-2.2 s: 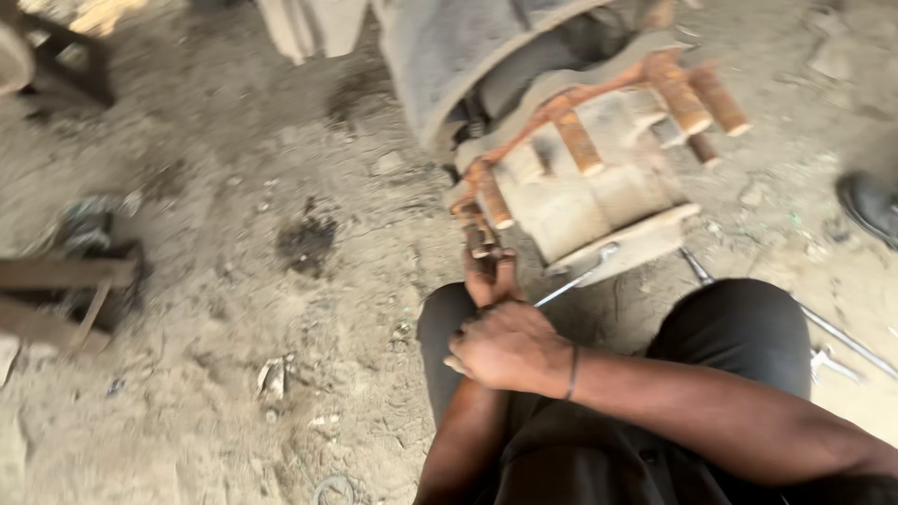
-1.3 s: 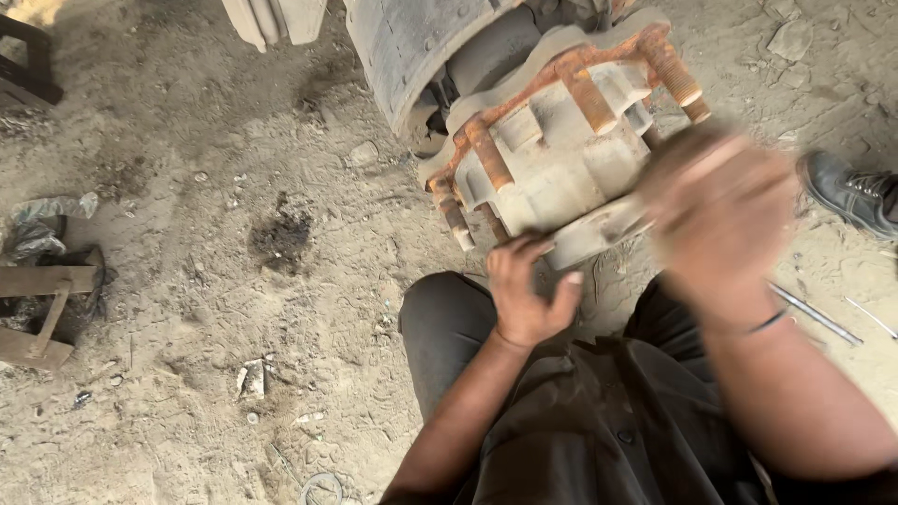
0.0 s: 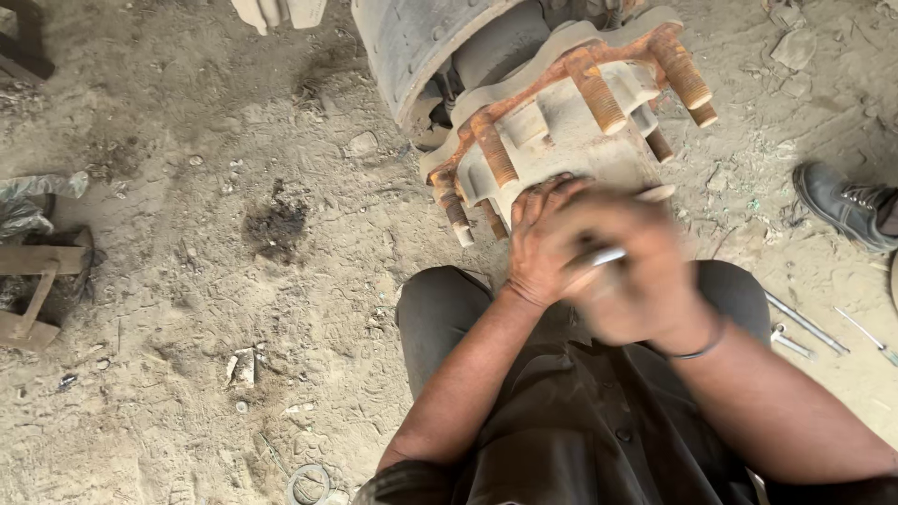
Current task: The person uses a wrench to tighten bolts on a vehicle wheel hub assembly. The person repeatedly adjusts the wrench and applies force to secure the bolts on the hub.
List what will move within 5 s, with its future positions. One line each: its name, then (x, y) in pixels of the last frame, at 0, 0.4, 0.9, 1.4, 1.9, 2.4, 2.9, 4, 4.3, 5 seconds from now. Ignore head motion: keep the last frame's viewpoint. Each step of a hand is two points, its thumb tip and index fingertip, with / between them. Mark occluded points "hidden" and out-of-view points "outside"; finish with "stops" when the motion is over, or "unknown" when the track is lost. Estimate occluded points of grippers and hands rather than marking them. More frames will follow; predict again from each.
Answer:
silver ring wrench: (600, 258) (529, 312) (707, 207) (532, 350) (698, 231) (525, 312) (687, 237) (694, 232) (623, 264) (487, 319)
wheel hub with rusty studs: (561, 144) (556, 155) (552, 168) (530, 185) (542, 176) (539, 179) stops
left hand: (616, 264)/(613, 204) (606, 271)/(607, 209) (607, 259)/(603, 222) (589, 305)/(577, 251) (585, 276)/(586, 239) (579, 281)/(574, 258) (587, 284)/(587, 246) (584, 283)/(587, 243) (583, 288)/(582, 252) (582, 294)/(581, 254)
right hand: (537, 271)/(542, 257) (518, 336)/(526, 308) (859, 148)/(781, 164) (513, 339)/(523, 327) (763, 187)/(732, 200) (526, 304)/(525, 293) (784, 189)/(725, 203) (780, 187)/(727, 206) (544, 304)/(558, 273) (475, 360)/(481, 330)

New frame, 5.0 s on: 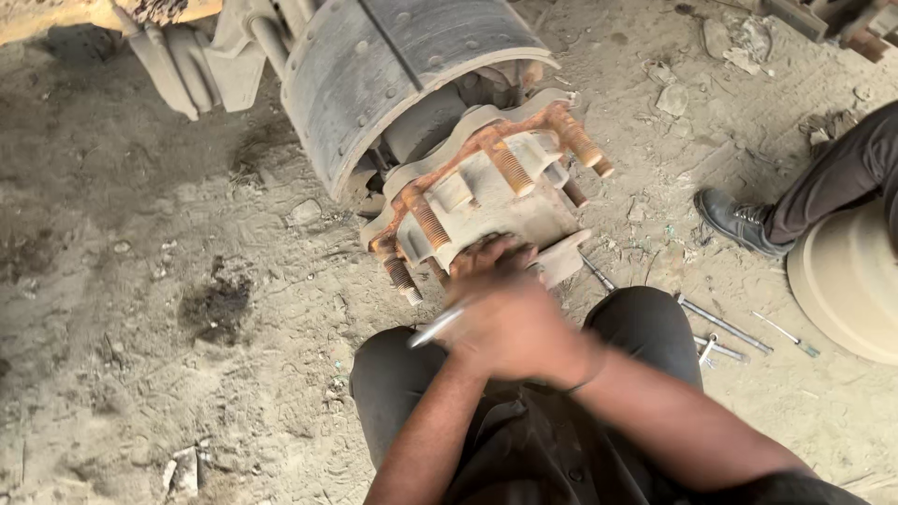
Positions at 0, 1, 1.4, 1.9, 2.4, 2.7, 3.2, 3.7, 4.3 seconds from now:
silver ring wrench: (460, 311) (482, 318) (620, 208) (624, 199) (484, 286) (627, 181) (481, 296) (541, 217) (482, 254)
wheel hub with rusty studs: (487, 199) (484, 196) (485, 193) (480, 188) (489, 174) (488, 174) (489, 174) (480, 176) (497, 179)
left hand: (537, 285)/(529, 250) (524, 274)/(518, 246) (535, 271)/(528, 242) (541, 270)/(527, 239) (543, 257)/(527, 224) (542, 253)/(533, 222) (542, 273)/(513, 227) (509, 283)/(473, 250) (499, 265)/(478, 254)
right hand: (456, 348)/(457, 323) (463, 328)/(467, 320) (661, 158)/(612, 190) (629, 190)/(601, 213) (452, 320)/(469, 296) (657, 160)/(613, 187) (441, 341)/(460, 314) (563, 201)/(532, 231) (541, 203)/(516, 182)

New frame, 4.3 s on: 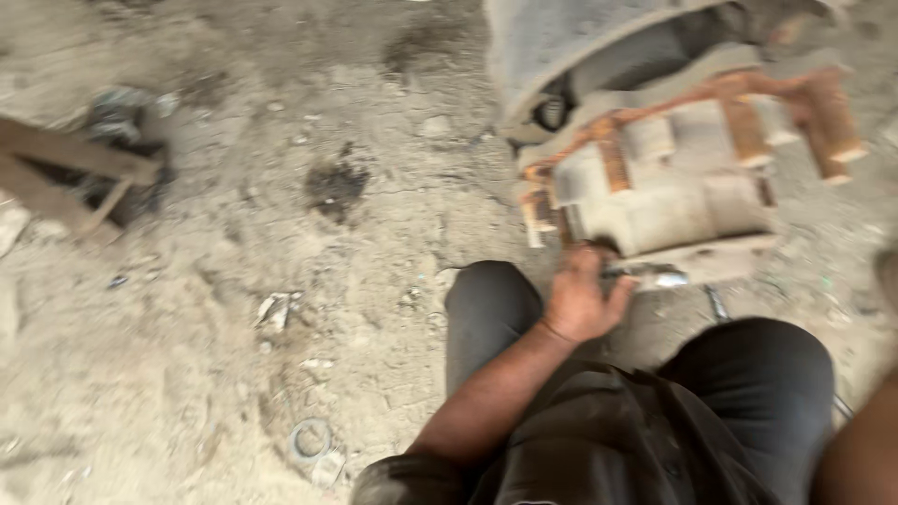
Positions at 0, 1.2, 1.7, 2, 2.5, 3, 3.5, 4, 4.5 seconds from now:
silver ring wrench: (657, 279) (586, 218) (644, 195) (709, 168) (579, 218) (697, 167) (590, 220) (846, 87) hidden
wheel hub with rusty studs: (671, 182) (679, 134) (682, 126) (681, 122) (673, 119) (668, 119) (667, 120) (673, 119) (664, 121)
left hand: (629, 278)/(610, 257) (644, 215)/(620, 204) (640, 214)/(623, 199) (646, 202)/(629, 189) (638, 203)/(617, 190) (634, 203)/(614, 191) (636, 209)/(613, 188) (637, 200)/(615, 193) (652, 195)/(636, 179)
right hand: (782, 254)/(744, 211) (501, 252)/(503, 223) (619, 198)/(614, 203) (766, 138)/(743, 157) (507, 260)/(523, 246) (685, 144)/(682, 158) (522, 266)/(536, 253) (795, 22)/(796, 27) (822, 55)/(817, 56)

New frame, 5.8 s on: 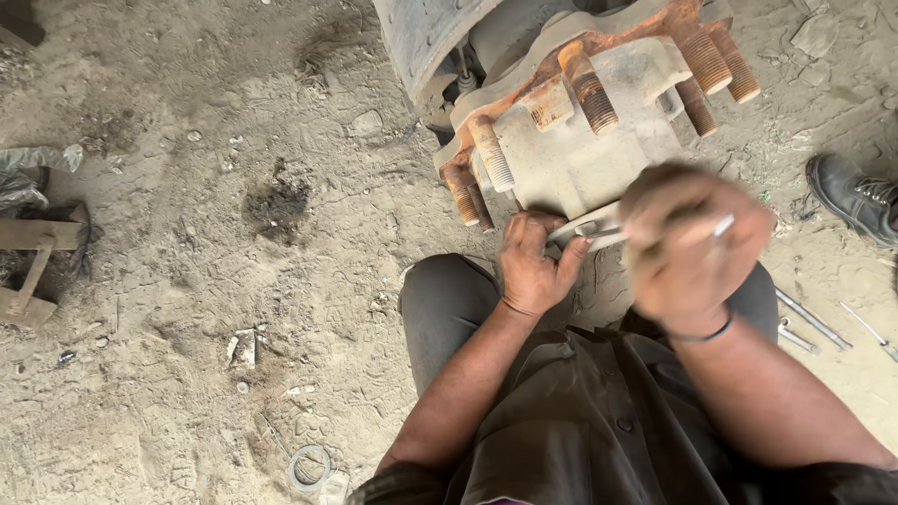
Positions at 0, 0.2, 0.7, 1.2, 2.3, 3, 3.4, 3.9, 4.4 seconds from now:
silver ring wrench: (648, 229) (639, 211) (593, 232) (582, 276) (484, 287) (493, 290) (577, 281) (669, 228) (598, 284)
wheel hub with rusty studs: (578, 133) (579, 131) (579, 134) (569, 150) (577, 141) (582, 143) (578, 141) stops
left hand: (587, 238)/(557, 226) (589, 234)/(561, 225) (578, 233)/(554, 225) (574, 240)/(548, 231) (567, 252)/(539, 244) (571, 258)/(543, 244) (571, 260)/(545, 243) (569, 253)/(542, 240) (567, 247)/(539, 238)
right hand: (702, 221)/(635, 218) (711, 195)/(643, 178) (666, 151)/(614, 92) (623, 252)/(564, 140) (378, 379)/(365, 315) (387, 350)/(420, 337) (533, 273)/(527, 269) (808, 167)/(746, 211) (512, 298)/(528, 275)

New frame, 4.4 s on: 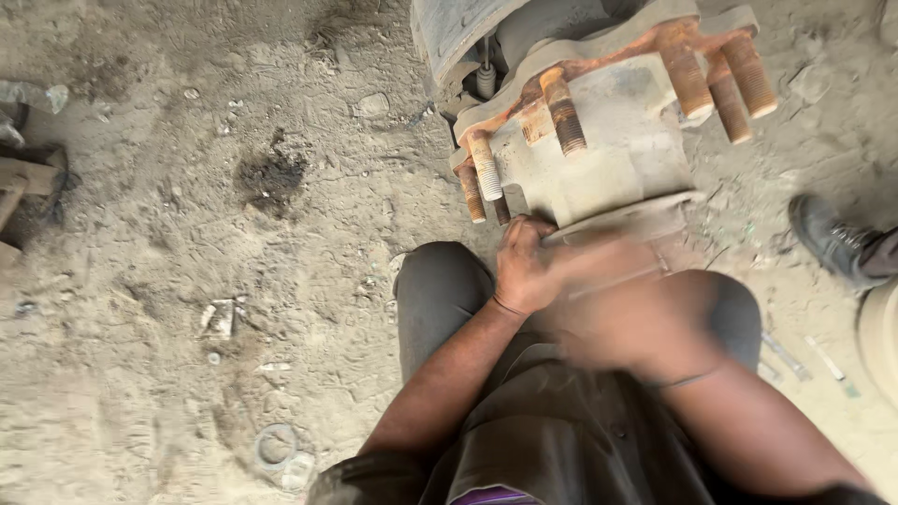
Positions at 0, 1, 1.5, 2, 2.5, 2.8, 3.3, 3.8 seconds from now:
silver ring wrench: (615, 279) (738, 127) (781, 74) (746, 240) (748, 213) (595, 255) (587, 270) (572, 297)
wheel hub with rusty studs: (596, 140) (589, 145) (586, 144) (593, 142) (590, 147) (572, 149) (586, 134) (612, 145)
left hand: (577, 245)/(549, 233) (566, 245)/(538, 235) (586, 242)/(559, 226) (593, 265)/(577, 219) (611, 271)/(578, 215) (564, 248)/(544, 226) (576, 228)/(558, 211) (566, 247)/(554, 228)
right hand: (528, 284)/(545, 264) (810, 7)/(811, 25) (756, 66)/(758, 81) (754, 183)/(729, 204) (865, 169)/(786, 212) (566, 260)/(599, 226) (604, 235)/(591, 165) (527, 264)/(501, 234)

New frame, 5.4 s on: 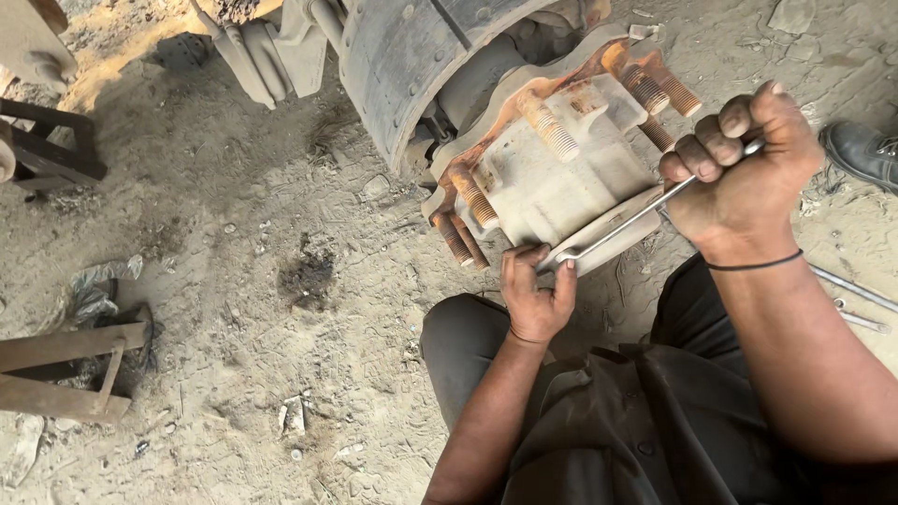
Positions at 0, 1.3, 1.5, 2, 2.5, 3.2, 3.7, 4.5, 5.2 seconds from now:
silver ring wrench: (662, 199) (541, 275) (518, 314) (661, 107) (702, 156) (742, 204) (620, 219) hidden (480, 324)
left hand: (568, 262)/(545, 251) (570, 258)/(540, 249) (576, 264)/(531, 248) (557, 268)/(526, 261) (561, 257)/(544, 255) (573, 280)/(543, 246) (566, 260)/(542, 239) (539, 245)/(542, 232) (573, 266)/(552, 251)
right hand: (762, 108)/(733, 153) (512, 303)/(513, 272) (482, 369)/(477, 351) (598, 88)/(618, 79) (668, 49)/(674, 43) (756, 147)/(733, 144) (672, 210)/(611, 232) (481, 303)/(468, 281) (358, 432)/(388, 386)

